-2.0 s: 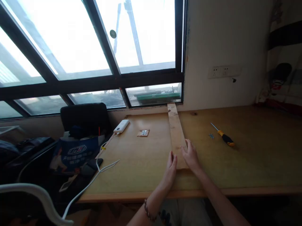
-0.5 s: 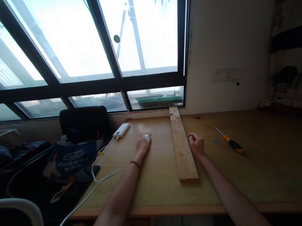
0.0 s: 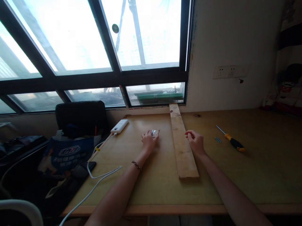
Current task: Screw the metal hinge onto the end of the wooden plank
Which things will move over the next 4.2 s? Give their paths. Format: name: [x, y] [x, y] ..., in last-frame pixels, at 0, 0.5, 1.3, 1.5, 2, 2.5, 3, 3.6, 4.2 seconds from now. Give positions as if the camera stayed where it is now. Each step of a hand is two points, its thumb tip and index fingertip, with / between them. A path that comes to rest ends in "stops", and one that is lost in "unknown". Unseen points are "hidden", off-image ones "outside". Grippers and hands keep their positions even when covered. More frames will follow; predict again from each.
metal hinge with small wooden block: [154, 133] [168, 139] [172, 138] [177, 139] [172, 141] [172, 141] [171, 132] [171, 126] [170, 126]
left hand: [157, 135]/[154, 132] [171, 141]/[168, 136] [175, 144]/[172, 136] [181, 149]/[178, 138] [174, 140]/[176, 143] [176, 144]/[179, 147] unknown
right hand: [189, 134]/[185, 134] [185, 137]/[183, 136] [183, 135]/[185, 131] [177, 139]/[177, 138] [177, 142]/[176, 139] [177, 141]/[178, 143] [181, 121]/[183, 121] [177, 125]/[178, 122] [175, 126]/[176, 124]

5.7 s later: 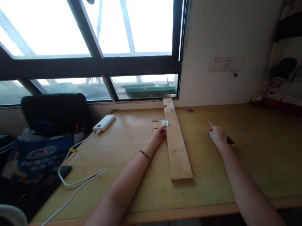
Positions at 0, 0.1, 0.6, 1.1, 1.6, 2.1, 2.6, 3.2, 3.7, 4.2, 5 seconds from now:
small metal screw: hidden hidden [209, 134] [183, 120] [166, 120] [165, 121] [165, 122] [166, 121] hidden hidden hidden
small metal screw: hidden hidden hidden hidden hidden hidden hidden hidden hidden [208, 134] [168, 119]
right hand: [210, 132]/[209, 132] [211, 133]/[209, 132] [211, 135]/[210, 134] [183, 121]/[183, 120] [165, 119]/[165, 119] [164, 120]/[165, 120] [164, 120]/[165, 120] [166, 120]/[167, 118] [209, 130]/[208, 131] [210, 132]/[208, 132] [168, 119]/[168, 118]

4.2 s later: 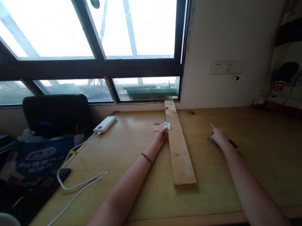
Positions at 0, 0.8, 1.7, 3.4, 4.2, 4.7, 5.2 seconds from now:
metal hinge with small wooden block: [162, 126] [161, 126] [162, 126] [161, 127] [163, 130] [163, 132] [163, 132]
yellow and black screwdriver: [232, 143] [232, 143] [232, 143] [232, 143] [232, 143] [219, 142] [200, 141]
small metal screw: [211, 137] [170, 121] [169, 123] [167, 124] hidden hidden hidden
left hand: [167, 128]/[166, 128] [166, 128]/[165, 127] [167, 128]/[166, 127] [167, 129]/[165, 128] [163, 132]/[162, 131] [161, 146]/[160, 144] [177, 156]/[179, 148]
right hand: [212, 135]/[211, 135] [170, 121]/[170, 120] [169, 121]/[169, 123] [167, 123]/[169, 124] [176, 126]/[176, 124] unknown

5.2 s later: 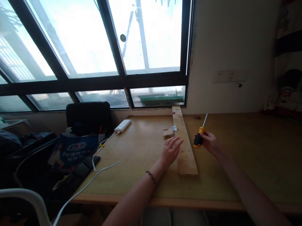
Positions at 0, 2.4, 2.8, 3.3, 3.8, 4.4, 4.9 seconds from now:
yellow and black screwdriver: [200, 136] [160, 124] [152, 113] [155, 107] [161, 109] [163, 110] [166, 108]
left hand: [181, 148]/[182, 142] [164, 128]/[163, 127] [159, 113]/[155, 115] [159, 105]/[161, 111] [167, 108]/[167, 113] [168, 111]/[168, 114] [171, 113]/[166, 108]
right hand: [201, 133]/[199, 132] [172, 133]/[173, 119] [172, 132]/[172, 124] stops

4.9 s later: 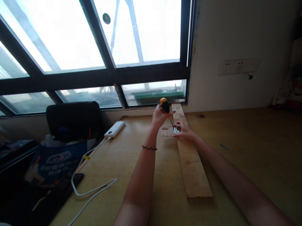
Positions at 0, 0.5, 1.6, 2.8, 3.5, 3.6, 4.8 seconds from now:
yellow and black screwdriver: [166, 109] [168, 110] [167, 111] [161, 112] [159, 112] [157, 111] [155, 107]
left hand: [173, 114]/[166, 108] [177, 113]/[166, 106] [176, 113]/[168, 109] [170, 115]/[165, 109] [164, 118]/[165, 108] [163, 117]/[164, 107] [163, 111]/[160, 105]
right hand: [173, 137]/[175, 126] [174, 137]/[175, 125] [174, 137]/[174, 125] [174, 137]/[175, 125] [174, 136]/[174, 126] [174, 137]/[174, 126] [177, 134]/[177, 119]

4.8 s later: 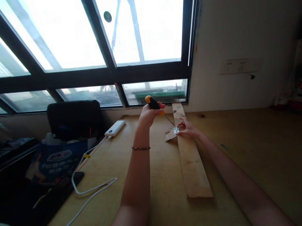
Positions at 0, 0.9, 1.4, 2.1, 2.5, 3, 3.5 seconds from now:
yellow and black screwdriver: [156, 107] [164, 107] [165, 107] [169, 108] [168, 107] [167, 109] [173, 107]
left hand: [163, 110]/[161, 104] [170, 112]/[168, 106] [173, 112]/[170, 107] [176, 113]/[171, 109] [174, 112]/[168, 105] [175, 113]/[169, 108] [179, 114]/[174, 106]

